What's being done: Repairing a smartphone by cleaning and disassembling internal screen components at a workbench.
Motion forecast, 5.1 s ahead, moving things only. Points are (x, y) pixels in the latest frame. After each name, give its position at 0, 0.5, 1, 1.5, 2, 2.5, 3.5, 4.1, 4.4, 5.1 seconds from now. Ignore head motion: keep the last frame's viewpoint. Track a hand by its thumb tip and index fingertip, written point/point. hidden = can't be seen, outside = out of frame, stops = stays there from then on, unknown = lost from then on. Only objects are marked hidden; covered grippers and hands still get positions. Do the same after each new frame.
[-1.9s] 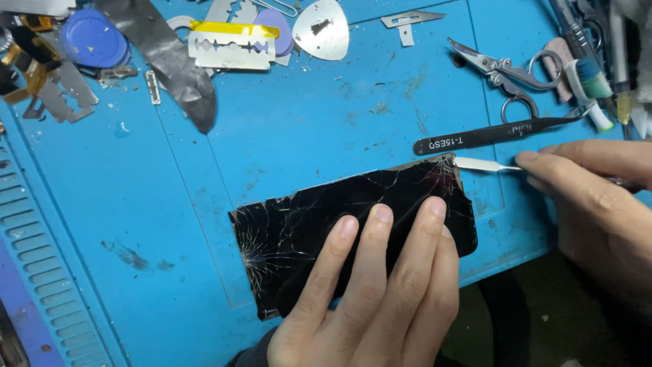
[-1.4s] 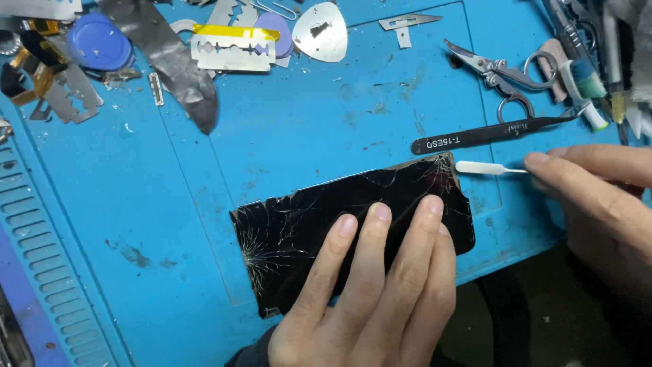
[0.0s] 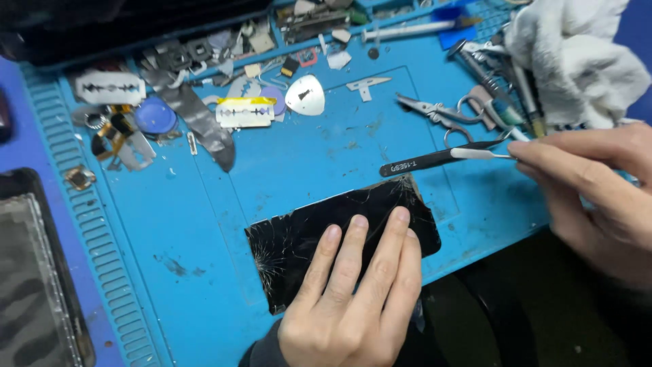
white cleaning cloth: (576, 61) (649, 33) (614, 9) outside (612, 26) (610, 20) (610, 20) (610, 20) (610, 20) hidden
metal scalpel: hidden hidden hidden hidden hidden hidden (615, 125) (635, 114) outside (522, 186)
left hand: (405, 257)/(410, 240) (416, 243)/(423, 236) (421, 252)/(425, 246) (425, 255)/(424, 247) (421, 276)/(445, 247) (426, 279)/(451, 250) (423, 282)/(451, 250) (423, 269)/(441, 241) (421, 262)/(437, 235) (439, 244)/(445, 224)
right hand: (528, 180)/(510, 155) (532, 123)/(554, 91) (558, 99)/(576, 66) (576, 88)/(574, 75) outside (618, 103)/outside (635, 127)/outside (646, 128)/outside (645, 167)/(609, 168) (557, 225)/(532, 178)

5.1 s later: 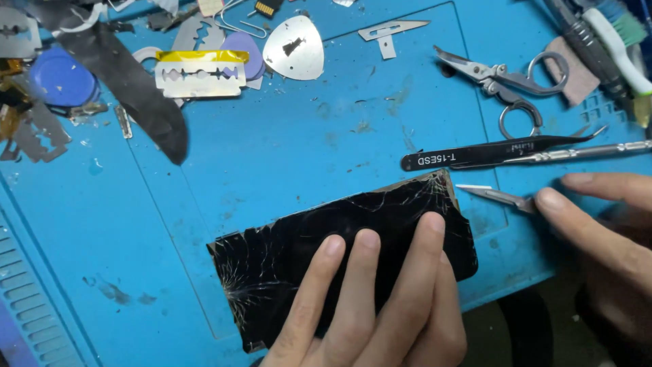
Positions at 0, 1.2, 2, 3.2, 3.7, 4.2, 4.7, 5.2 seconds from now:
metal scalpel: (532, 206) (571, 206) (555, 205) (553, 208) (547, 206) (545, 204) (541, 202) (538, 196)
left hand: (430, 285)/(437, 268) (422, 274)/(439, 263) (422, 266)/(432, 262) (426, 265)/(430, 265) (413, 268)/(425, 267) (414, 271)/(422, 272) (415, 264)/(421, 271) (411, 259)/(416, 267)
right hand: (568, 252)/(544, 201) (578, 259)/(580, 200) (568, 264)/(566, 202) (572, 261)/(563, 206) (566, 260)/(551, 207) (574, 273)/(546, 208) (573, 266)/(544, 202) (565, 222)/(542, 187)

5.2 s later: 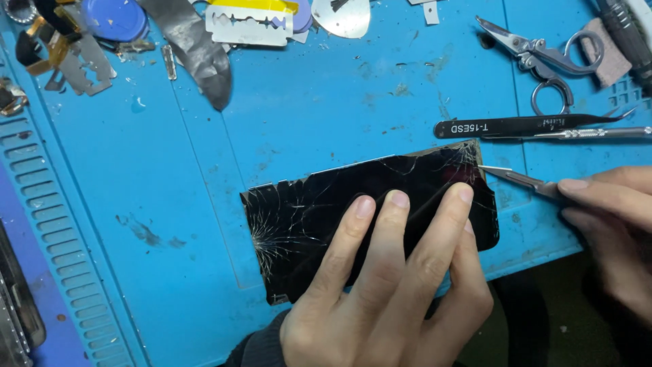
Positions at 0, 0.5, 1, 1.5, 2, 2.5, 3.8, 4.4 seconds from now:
metal scalpel: (555, 191) (557, 190) (551, 191) (545, 193) (543, 197) (543, 202) (538, 203) (556, 188)
left hand: (444, 239)/(453, 247) (447, 246)/(446, 264) (446, 249)/(442, 267) (444, 244)/(441, 261) (440, 241)/(436, 259) (443, 241)/(439, 261) (446, 247)/(440, 262) (448, 246)/(445, 262)
right hand: (578, 218)/(562, 181) (582, 210)/(565, 180) (571, 213)/(558, 180) (564, 209)/(550, 188) (556, 213)/(547, 190) (550, 219)/(549, 190) (543, 231)/(550, 191) (576, 207)/(559, 181)

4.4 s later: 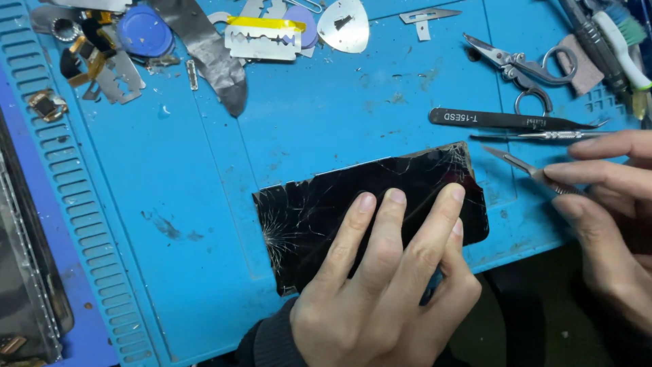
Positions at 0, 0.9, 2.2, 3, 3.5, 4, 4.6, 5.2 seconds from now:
metal scalpel: (550, 183) (535, 191) (524, 192) (514, 193) (513, 192) (535, 183) (504, 206) (453, 224)
left hand: (443, 236)/(439, 250) (442, 239)/(445, 247) (441, 236)/(438, 251) (438, 238)/(436, 247) (443, 239)/(436, 251) (444, 237)/(441, 250) (445, 236)/(471, 234) (435, 238)/(454, 245)
right hand: (569, 201)/(552, 177) (547, 215)/(543, 174) (544, 209)/(544, 193) (528, 205)/(531, 196) (523, 203)/(534, 198) (554, 203)/(554, 177) (541, 232)/(514, 209) (503, 228)/(484, 204)

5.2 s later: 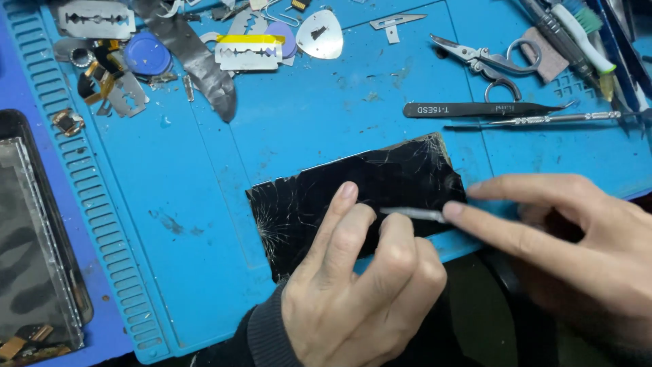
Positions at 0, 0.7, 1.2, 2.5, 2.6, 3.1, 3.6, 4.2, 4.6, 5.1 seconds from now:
metal scalpel: (446, 217) (519, 182) (527, 182) (517, 183) (517, 184) (514, 187) (494, 194) stops
left hand: (408, 231)/(424, 238) (418, 229)/(440, 198) (424, 234)/(448, 199) (433, 215)/(432, 224) (433, 213)/(430, 223) (429, 215)/(429, 225) (428, 218)/(430, 211) (428, 217)/(417, 234) (429, 217)/(421, 235) (429, 219)/(424, 236)
right hand: (495, 218)/(478, 195) (556, 239)/(521, 183) (545, 244)/(532, 179) (546, 239)/(525, 180) (546, 240)/(525, 180) (541, 234)/(524, 185) (525, 221)/(502, 196) (518, 238)/(500, 198) (513, 236)/(498, 194) (515, 231)/(499, 192)

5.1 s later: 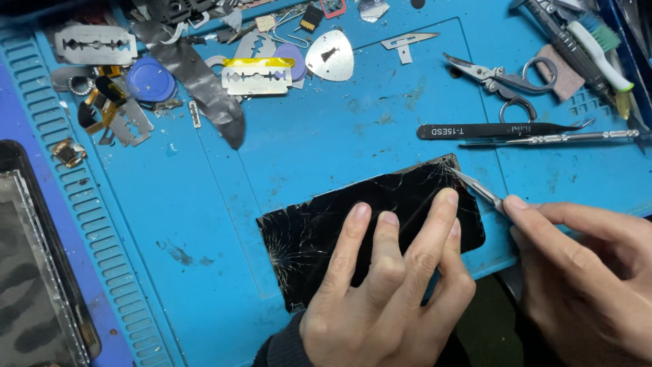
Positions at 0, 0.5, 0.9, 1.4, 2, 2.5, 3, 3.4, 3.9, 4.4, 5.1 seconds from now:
metal scalpel: (503, 208) (511, 206) (519, 189) (525, 180) (519, 178) (511, 180) (507, 181) (502, 182) (497, 179) (497, 178) (513, 184)
left hand: (441, 231)/(438, 248) (444, 230)/(437, 243) (442, 235)/(443, 238) (441, 237)/(442, 236) (438, 239)/(436, 245) (435, 233)/(430, 242) (433, 233)/(432, 242) (434, 237)/(432, 239) (436, 232)/(429, 238) (432, 227)/(429, 233) (429, 234)/(436, 236)
right hand: (528, 240)/(510, 201) (536, 238)/(524, 204) (549, 224)/(527, 188) (557, 220)/(535, 180) (543, 210)/(525, 167) (531, 200)/(523, 170) (528, 203)/(514, 179) (522, 205)/(508, 181) (515, 201)/(505, 176) (517, 208)/(501, 178) (520, 192)/(520, 172)

